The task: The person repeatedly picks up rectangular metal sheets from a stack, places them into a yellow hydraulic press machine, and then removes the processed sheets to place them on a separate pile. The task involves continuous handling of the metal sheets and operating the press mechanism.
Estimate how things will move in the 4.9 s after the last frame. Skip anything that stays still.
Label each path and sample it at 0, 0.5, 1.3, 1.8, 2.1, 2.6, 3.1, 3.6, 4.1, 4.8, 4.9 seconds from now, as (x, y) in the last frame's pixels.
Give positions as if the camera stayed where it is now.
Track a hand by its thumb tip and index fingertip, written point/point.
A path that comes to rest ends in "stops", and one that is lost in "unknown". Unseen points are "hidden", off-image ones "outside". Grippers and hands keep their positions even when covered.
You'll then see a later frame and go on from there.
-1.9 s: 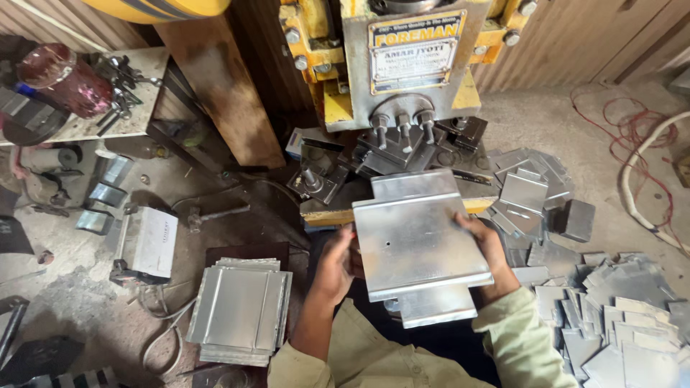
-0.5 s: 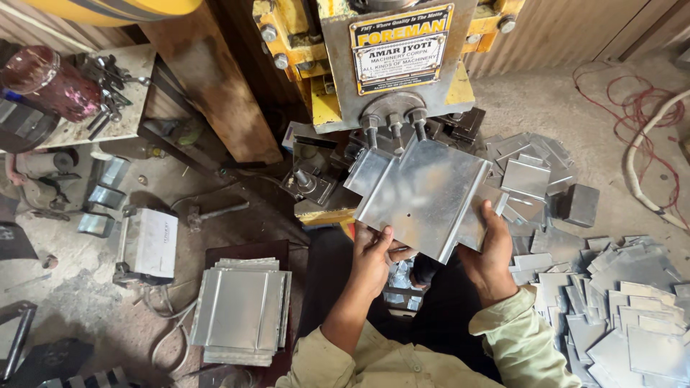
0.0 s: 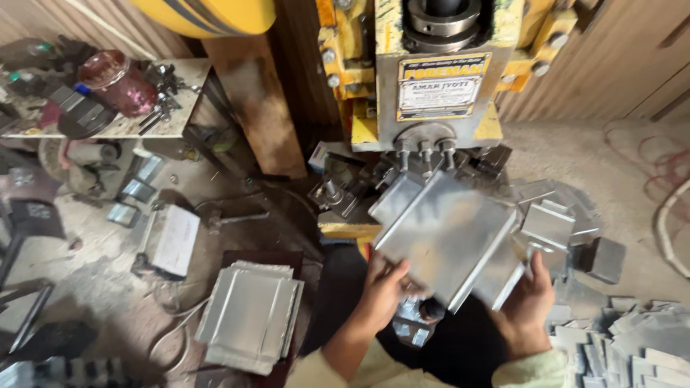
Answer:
ribbed metal sheet with small hole: (451, 239) (418, 327) (554, 217) stops
ribbed metal sheet: (249, 314) (249, 314) (249, 314) (249, 314) (249, 314) (249, 304) (248, 279) (403, 262) (418, 228) (422, 269) (435, 275)
left hand: (407, 260)/(403, 242) (378, 297)/(392, 286) (293, 282)/(279, 267) (304, 299)/(291, 274) (296, 295)/(294, 283) (298, 300)/(293, 288) (214, 303)/(212, 296) (325, 273)/(321, 263) (301, 274)/(301, 259) (332, 245)/(348, 239) (358, 244)/(373, 244)
right hand: (537, 258)/(502, 244) (487, 334)/(481, 318) (550, 276)/(544, 267) (413, 272)/(405, 272) (420, 271)/(412, 270) (419, 274)/(409, 275) (422, 277)/(411, 278) (420, 309)/(427, 281) (456, 242)/(449, 229) (471, 259)/(462, 250) (485, 244)/(466, 244)

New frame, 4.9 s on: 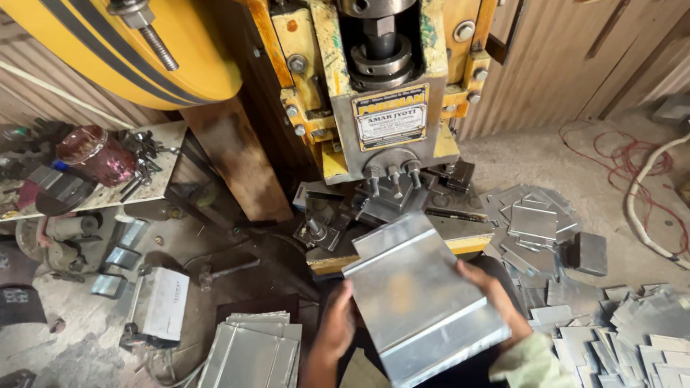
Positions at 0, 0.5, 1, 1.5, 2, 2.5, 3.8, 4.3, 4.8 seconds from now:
ribbed metal sheet: (424, 302) (426, 256) (435, 251) (428, 276) (409, 250) (409, 250) (426, 252) (425, 255) (441, 330)
left hand: (347, 283)/(362, 281) (364, 270)/(376, 270) (368, 260)/(382, 264) (356, 280)/(360, 268) (371, 288)/(366, 267) (365, 287)/(365, 266) (375, 266)/(382, 262) (378, 271)/(381, 261) (374, 288)/(392, 286)
right hand: (466, 264)/(449, 266) (484, 270)/(477, 255) (489, 255)/(479, 245) (500, 238)/(470, 241) (438, 268)/(436, 255) (438, 263)/(436, 249) (480, 252)/(472, 244) (477, 256)/(470, 249) (483, 316)/(479, 309)

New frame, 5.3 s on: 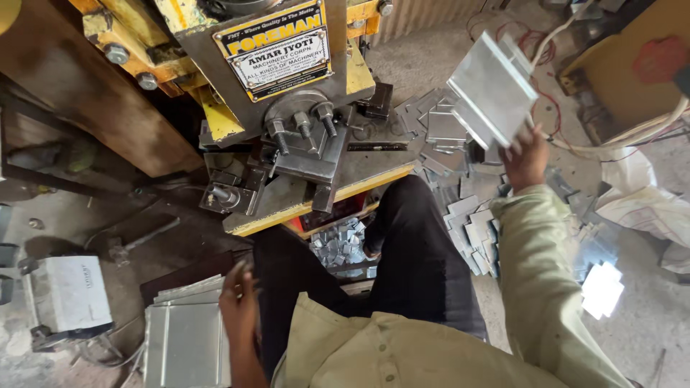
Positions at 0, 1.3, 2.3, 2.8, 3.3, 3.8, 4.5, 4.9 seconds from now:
ribbed metal sheet: (492, 91) (451, 138) stops
ribbed metal sheet: (189, 345) (189, 345) (118, 348) (328, 251) (330, 214) (330, 208) (359, 240) (366, 218)
left hand: (250, 274)/(244, 263) (252, 321)/(236, 309) outside/(73, 386) (243, 293)/(249, 289) (238, 312)/(235, 292) (232, 300)/(230, 284) (273, 233)/(289, 220) (305, 249)/(316, 246)
right hand: (532, 122)/(518, 120) (417, 197)/(417, 188) (403, 203)/(399, 198) (360, 291)/(354, 272) (367, 223)/(361, 208) (367, 215)/(361, 200) (408, 201)/(391, 202) (407, 239)/(408, 219)

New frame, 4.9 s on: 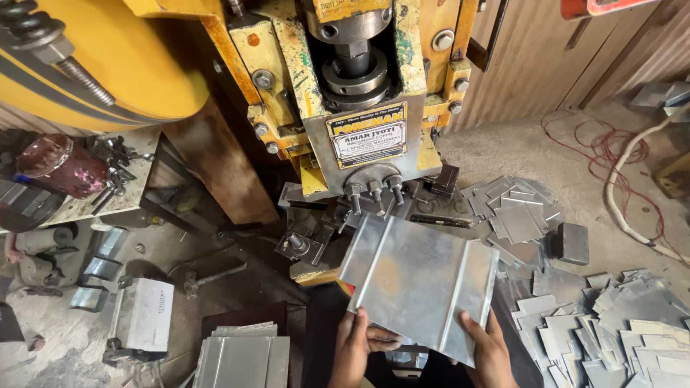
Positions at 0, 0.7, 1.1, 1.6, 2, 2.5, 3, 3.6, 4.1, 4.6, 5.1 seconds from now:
ribbed metal sheet: (420, 282) (414, 252) (414, 280) (392, 255) (389, 251) (412, 278) (439, 267) (409, 258) (406, 250) (405, 257) (473, 279)
left hand: (360, 300)/(370, 300) (355, 270)/(367, 278) (328, 274)/(354, 267) (354, 311)/(363, 296) (347, 298)/(355, 285) (324, 282)/(350, 271) (374, 262)/(383, 255) (357, 282)/(360, 284) (351, 273)/(358, 272) (353, 280)/(359, 272) (321, 312)/(333, 294)
right hand: (462, 311)/(464, 291) (456, 273)/(453, 258) (466, 277)/(459, 265) (431, 278)/(426, 261) (425, 259)/(421, 244) (459, 257)/(444, 256) (506, 256)/(472, 254) (481, 292)/(461, 281) (475, 273)/(455, 264) (506, 266)/(457, 261) (522, 320)/(515, 294)

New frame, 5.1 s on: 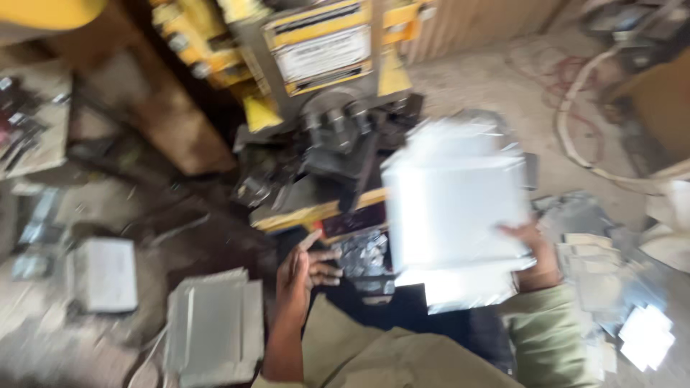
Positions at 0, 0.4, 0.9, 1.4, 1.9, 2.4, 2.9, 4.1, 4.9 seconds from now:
ribbed metal sheet: (458, 216) (483, 138) (495, 146) stops
ribbed metal sheet: (215, 323) (215, 323) (211, 277) (352, 241) (369, 202) (368, 196) (401, 225) (400, 193) (376, 228)
left hand: (304, 253)/(316, 235) (276, 288)/(248, 270) (191, 296)/(179, 288) (307, 289)/(292, 269) (295, 265)/(309, 242) (277, 247)/(295, 227) (328, 226)/(332, 215) (317, 211)/(337, 209) (337, 289)/(333, 267)
right hand: (503, 253)/(498, 228) (522, 195)/(521, 190) (469, 205)/(459, 208) (390, 293)/(379, 270) (399, 226)/(397, 206) (400, 221)/(397, 203) (486, 192)/(452, 192) (447, 196)/(437, 193) (421, 248)/(406, 229)

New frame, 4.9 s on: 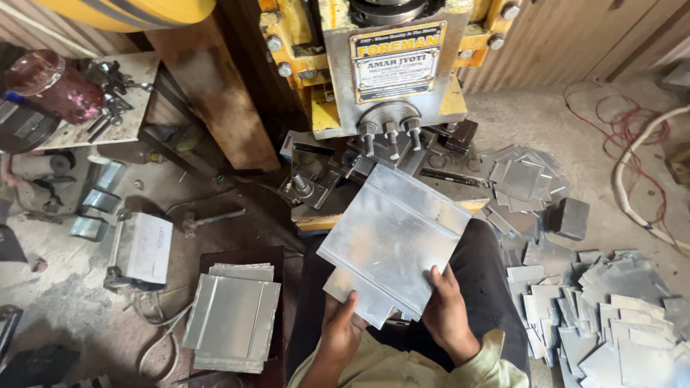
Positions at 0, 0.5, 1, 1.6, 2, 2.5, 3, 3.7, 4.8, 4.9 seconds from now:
ribbed metal sheet: (395, 241) (391, 211) (394, 212) (420, 235) (420, 204) (419, 203) (420, 202) (533, 182) (499, 183) (499, 183)
ribbed metal sheet: (233, 317) (233, 317) (233, 317) (233, 317) (233, 317) (233, 317) (233, 317) (233, 317) (275, 258) (311, 250)
left hand: (349, 298)/(347, 276) (348, 247)/(350, 227) (350, 246)/(351, 224) (359, 241)/(359, 226) (359, 221)/(372, 220) (357, 217)/(371, 219) (358, 215)/(370, 218) (308, 258)/(336, 246) (216, 310)/(208, 292) (247, 300)/(237, 281)
right hand: (437, 266)/(424, 246) (427, 219)/(419, 210) (430, 214)/(423, 205) (486, 200)/(449, 206) (472, 230)/(462, 217) (469, 227)/(460, 212) (487, 219)/(454, 211) (573, 213)/(554, 197) (395, 322)/(374, 299) (386, 336)/(367, 297)

